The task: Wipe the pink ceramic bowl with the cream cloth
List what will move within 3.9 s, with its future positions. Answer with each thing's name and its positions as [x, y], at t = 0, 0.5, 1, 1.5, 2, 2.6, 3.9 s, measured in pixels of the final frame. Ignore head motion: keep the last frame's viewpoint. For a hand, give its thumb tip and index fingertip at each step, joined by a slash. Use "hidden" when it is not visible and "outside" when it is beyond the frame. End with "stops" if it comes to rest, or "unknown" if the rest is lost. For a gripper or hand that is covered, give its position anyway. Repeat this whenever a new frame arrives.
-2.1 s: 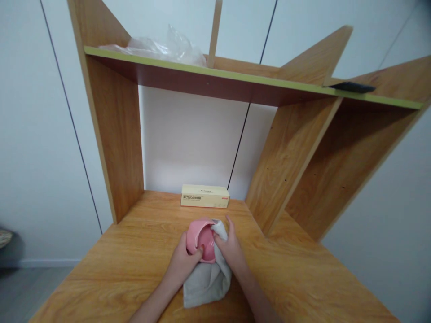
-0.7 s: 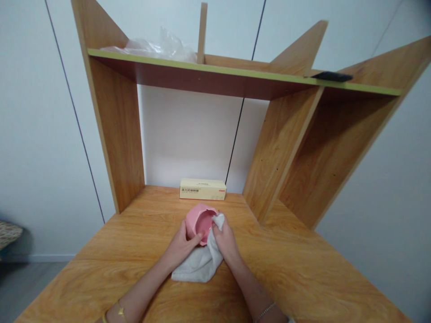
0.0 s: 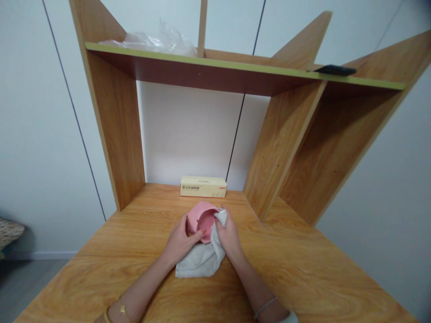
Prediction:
pink ceramic bowl: [202, 221] [201, 222] [201, 223] [202, 222] [193, 212] [189, 208] [245, 219]
cream cloth: [204, 256] [205, 255] [205, 258] [206, 257] [213, 252] [201, 264] [196, 271]
left hand: [204, 230]/[196, 213] [201, 233]/[197, 218] [202, 231]/[197, 217] [202, 237]/[198, 224] [190, 214]/[190, 216] [186, 211]/[188, 215] [190, 216]/[193, 223]
right hand: [218, 218]/[220, 205] [216, 220]/[222, 201] [218, 221]/[222, 204] [217, 218]/[226, 203] [223, 216]/[225, 208] [197, 204]/[200, 199] [196, 231]/[202, 222]

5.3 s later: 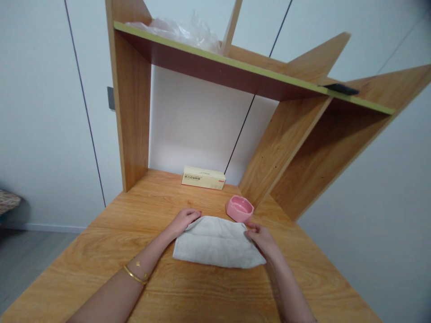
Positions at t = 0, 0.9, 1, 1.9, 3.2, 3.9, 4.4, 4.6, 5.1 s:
cream cloth: [218, 242] [220, 252] [220, 252] [232, 251] [206, 246] [251, 236] [255, 235] stops
left hand: [202, 214]/[200, 223] [205, 218]/[193, 233] [207, 223]/[193, 233] [205, 249]/[206, 250] [192, 214]/[196, 217] [193, 209]/[197, 205] [186, 203]/[194, 199] [184, 203]/[193, 199] [189, 203]/[198, 202]
right hand: [246, 234]/[243, 228] [263, 246]/[260, 250] [256, 246]/[259, 257] [265, 239]/[270, 248] [223, 233]/[227, 229] [265, 227]/[265, 223] [201, 209]/[195, 208] [206, 208]/[199, 207] [215, 204]/[206, 203]

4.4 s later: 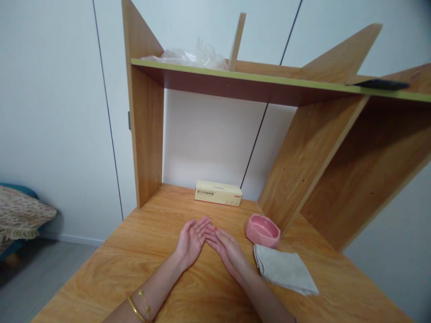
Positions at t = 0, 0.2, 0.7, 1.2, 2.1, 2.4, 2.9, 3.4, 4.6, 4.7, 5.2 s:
left hand: [198, 222]/[207, 218] [195, 221]/[206, 218] [201, 222]/[211, 222] [202, 221]/[210, 222] [203, 222]/[210, 223] [205, 222]/[210, 222] [204, 223]/[208, 223] stops
right hand: [214, 231]/[208, 229] [221, 229]/[212, 228] [231, 224]/[220, 223] [229, 224]/[218, 223] [230, 223]/[220, 222] stops

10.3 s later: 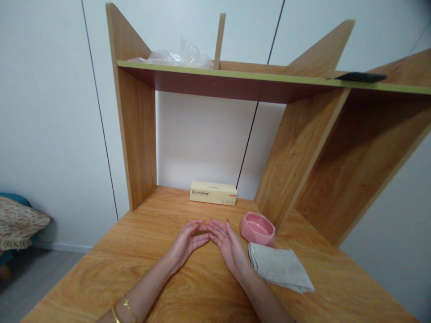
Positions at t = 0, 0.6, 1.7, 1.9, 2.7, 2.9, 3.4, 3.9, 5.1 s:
right hand: [226, 222]/[214, 222] [227, 222]/[215, 222] [226, 222]/[214, 223] [226, 222]/[214, 223] [227, 222]/[214, 222] [226, 222]/[214, 222] [227, 222]/[215, 221] [227, 221]/[215, 222] [255, 207]/[248, 208]

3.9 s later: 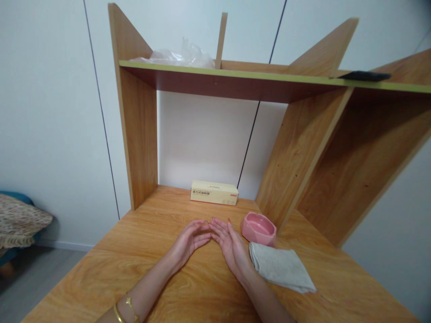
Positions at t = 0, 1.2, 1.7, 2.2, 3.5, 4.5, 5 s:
pink ceramic bowl: [259, 229] [259, 229] [255, 228] [212, 226] [173, 214] stops
cream cloth: [281, 266] [281, 266] [281, 266] [281, 266] [281, 266] [279, 265] [179, 240]
left hand: [201, 226]/[204, 224] [202, 227]/[203, 223] [204, 228]/[205, 222] [204, 224]/[201, 218] [198, 251]/[198, 252] [223, 307]/[228, 310] unknown
right hand: [228, 221]/[216, 221] [256, 207]/[249, 208] [262, 224]/[265, 221] [223, 226]/[220, 226] [181, 210]/[184, 211] [242, 246]/[240, 250] [150, 243]/[151, 237]

